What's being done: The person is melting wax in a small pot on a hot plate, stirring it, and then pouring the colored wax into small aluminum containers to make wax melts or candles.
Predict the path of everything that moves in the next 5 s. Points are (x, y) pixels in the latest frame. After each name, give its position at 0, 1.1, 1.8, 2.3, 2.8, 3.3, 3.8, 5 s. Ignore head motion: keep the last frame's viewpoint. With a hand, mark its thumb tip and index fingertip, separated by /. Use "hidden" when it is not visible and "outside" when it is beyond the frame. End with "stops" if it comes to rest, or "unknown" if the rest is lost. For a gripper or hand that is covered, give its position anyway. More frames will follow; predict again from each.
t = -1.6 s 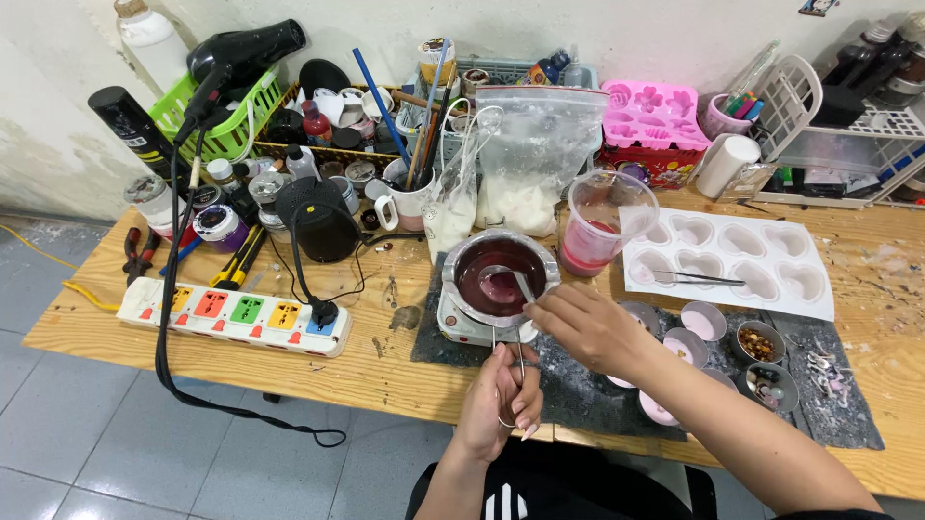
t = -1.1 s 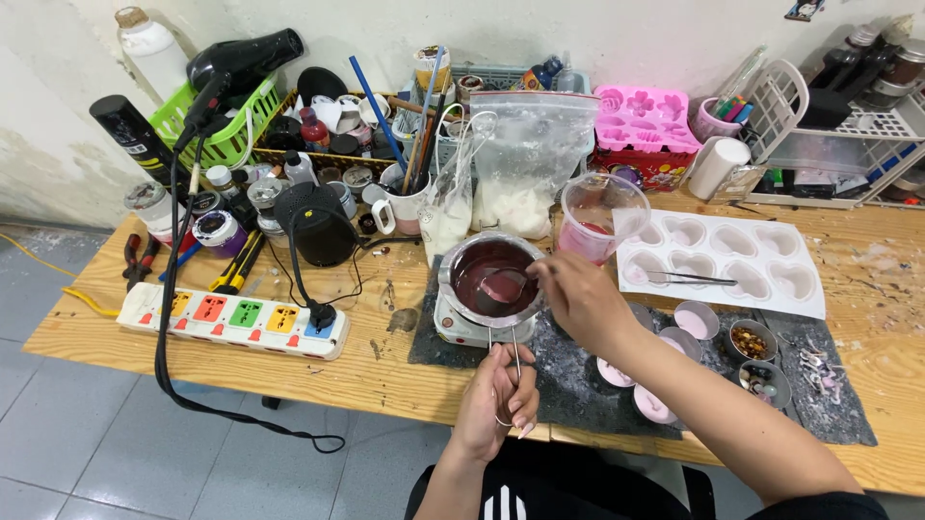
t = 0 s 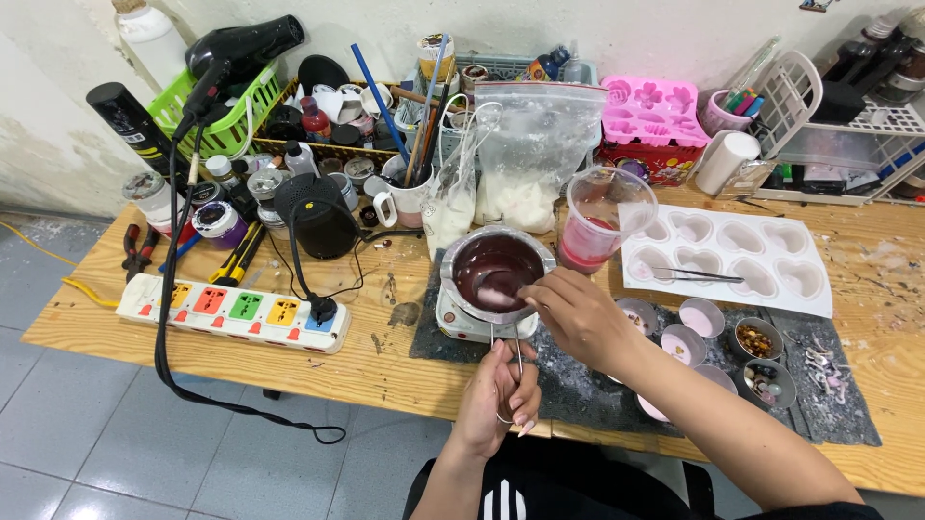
metal spoon: (520, 295) (529, 258) (532, 265) (572, 261) (565, 266) stops
metal tweezers: (702, 276) (702, 276) (702, 276) (702, 276) (688, 276) (630, 270) hidden (571, 284)
empty aluminum cup: hidden (492, 287) (501, 291) (508, 287) (508, 287) (508, 287) (501, 290) (529, 281)
left hand: (494, 342)/(533, 358) (494, 342)/(533, 357) (494, 341)/(533, 357) (501, 343)/(536, 359) (507, 344)/(542, 358) (522, 342)/(558, 355) (517, 343)/(554, 356) (505, 339)/(542, 354)
right hand: (530, 306)/(524, 292) (553, 290)/(540, 269) (553, 302)/(543, 283) (582, 269)/(578, 244) (701, 289)/(698, 268) (637, 277)/(636, 264) (533, 272)/(554, 259) (585, 299)/(589, 289)

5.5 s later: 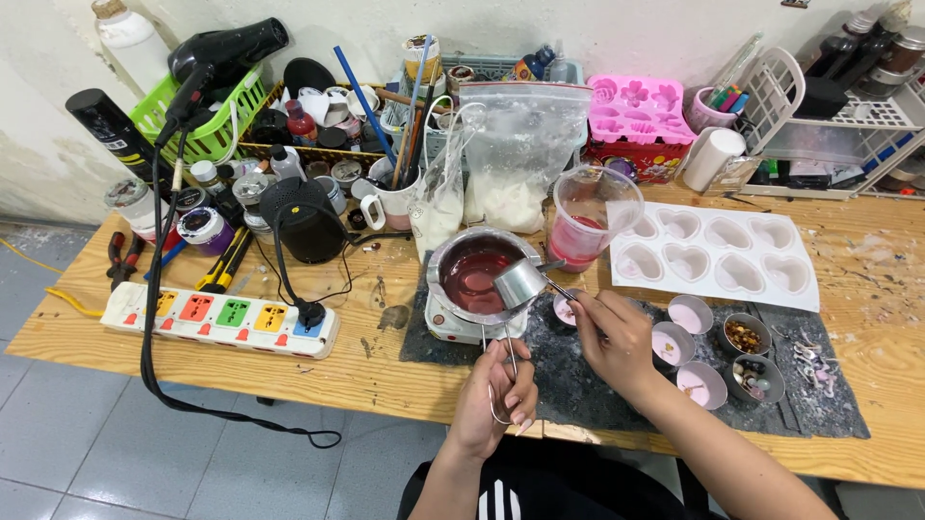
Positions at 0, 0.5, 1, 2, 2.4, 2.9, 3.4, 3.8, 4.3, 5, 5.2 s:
metal spoon: (545, 266) (545, 266) (545, 266) (545, 266) (545, 266) (545, 266) (545, 266) (545, 266) (545, 266) (545, 266) (532, 294)
metal tweezers: (561, 292) (562, 292) (562, 291) (598, 217) (610, 259) (622, 300) (649, 274) (644, 267) (626, 290) (615, 339) hidden
empty aluminum cup: (519, 283) (522, 281) (520, 281) (557, 225) (579, 351) (562, 353) stops
aluminum cup of pink wax: (567, 309) (567, 309) (567, 309) (567, 309) (567, 309) (578, 310) (602, 283) (602, 280) (577, 314) stops
left hand: (491, 342)/(526, 357) (490, 342)/(525, 356) (488, 342)/(525, 358) (488, 343)/(520, 358) (484, 342)/(519, 361) (486, 345)/(520, 361) (489, 346)/(523, 360) (486, 348)/(519, 358) (467, 351)/(501, 363) stops
right hand: (575, 303)/(575, 298) (575, 302)/(575, 296) (577, 302)/(575, 297) (610, 221)/(630, 226) (618, 338)/(633, 342) (632, 303)/(646, 303) (664, 282)/(666, 282) (660, 272)/(668, 273) (626, 298)/(635, 296) (602, 338)/(612, 311) (544, 321)/(547, 293)

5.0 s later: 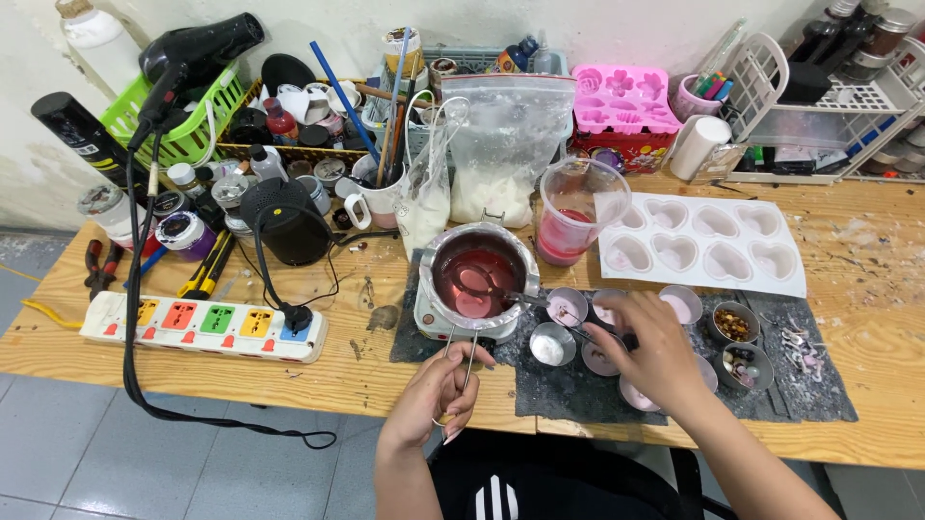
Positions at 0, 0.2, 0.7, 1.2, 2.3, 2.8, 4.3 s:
metal spoon: (512, 295) (506, 295) (470, 243) (470, 265) (462, 274) (440, 272) (452, 291)
left hand: (453, 346)/(488, 364) (455, 348)/(490, 366) (456, 351)/(490, 366) (451, 347)/(486, 364) (485, 356)/(518, 360) (496, 354)/(526, 357) (494, 357)/(525, 360)
right hand: (589, 331)/(598, 304) (531, 316)/(533, 288) (528, 282)/(515, 270) (512, 287)/(507, 278) (521, 278)/(521, 269) (503, 285)/(494, 272) (513, 285)/(510, 273)

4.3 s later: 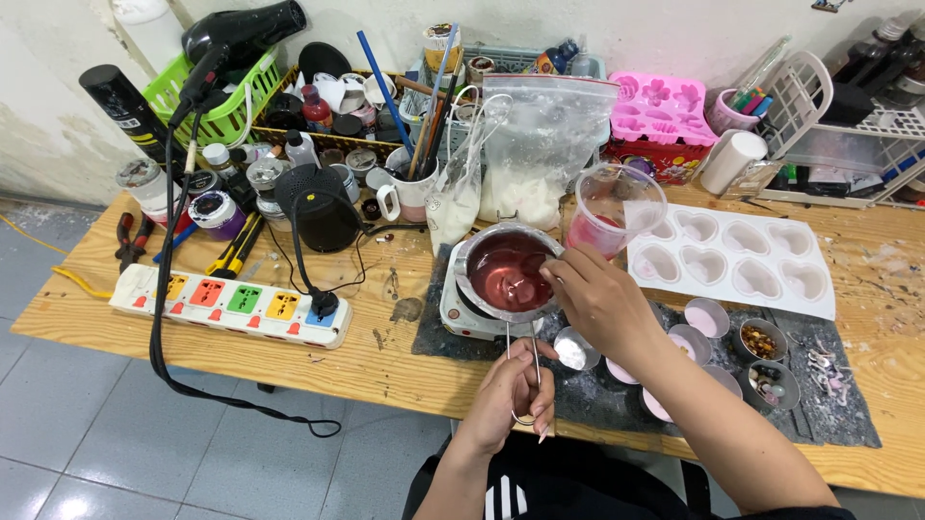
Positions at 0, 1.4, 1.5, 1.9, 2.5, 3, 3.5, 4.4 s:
metal spoon: (542, 269) (545, 254) (544, 249) (542, 276) (544, 268) (554, 259) (554, 261) (552, 285)
left hand: (525, 352)/(554, 357) (524, 349)/(553, 357) (524, 348)/(553, 356) (515, 348)/(543, 354) (485, 367)/(510, 342) stops
right hand: (550, 280)/(548, 269) (566, 241)/(556, 245) (566, 243)/(557, 240) (557, 285)/(554, 273) (561, 286)/(555, 271) (572, 282)/(564, 266) (576, 271)/(571, 264) (588, 270)/(575, 275)

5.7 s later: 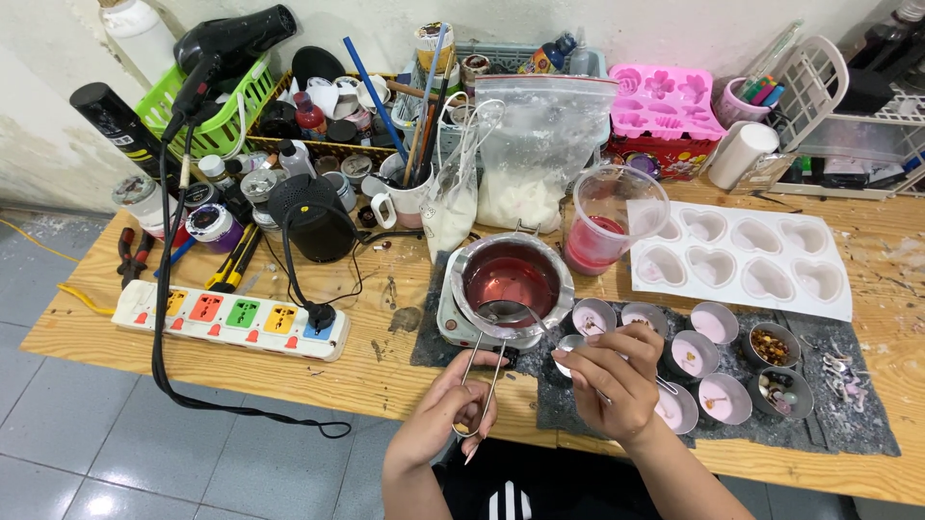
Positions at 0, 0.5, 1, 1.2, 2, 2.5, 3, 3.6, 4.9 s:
metal melting pot with wire handle: (512, 289) (512, 288) (512, 287) (511, 288) (517, 286) (499, 284) (495, 283) (492, 285) (489, 289)
metal spoon: (539, 328) (540, 328) (540, 329) (543, 329) (601, 313) (902, 356) (901, 346) (598, 282) (518, 264)
left hand: (477, 384)/(502, 363) (476, 385)/(503, 362) (477, 386)/(502, 362) (476, 385)/(503, 364) (481, 385)/(506, 358) (454, 375)/(479, 356) (456, 382)/(479, 355) (493, 388)/(512, 355) (489, 394)/(512, 362)
right hand: (567, 364)/(562, 353) (570, 369)/(561, 356) (569, 371)/(561, 356) (573, 357)/(565, 350) (661, 309)/(636, 311) outside/(913, 384) outside/(916, 367) (633, 301)/(626, 289) (532, 270)/(529, 259)

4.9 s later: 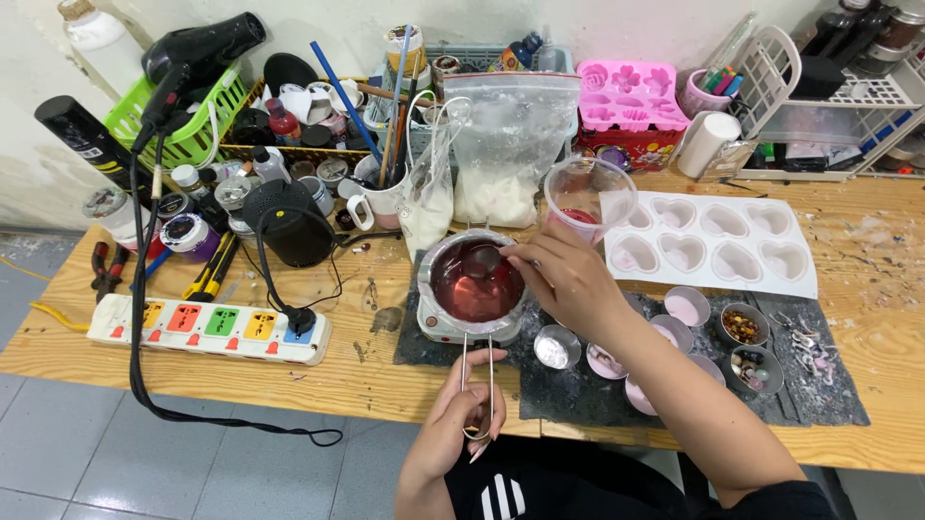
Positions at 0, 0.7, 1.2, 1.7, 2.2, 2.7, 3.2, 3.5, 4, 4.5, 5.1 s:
metal spoon: (502, 256) (494, 281) (488, 280) (487, 289) (486, 289) (490, 271) (494, 272) (505, 276) (506, 264) (509, 274) (512, 267)
right hand: (515, 261)/(512, 250) (511, 293)/(500, 278) (513, 296)/(501, 281) (512, 296)/(504, 282) (507, 299)/(497, 283) (512, 291)/(504, 274) (515, 284)/(507, 269) (520, 276)/(514, 268) (525, 266)/(519, 259) (532, 254)/(520, 258) (526, 262)/(523, 261)

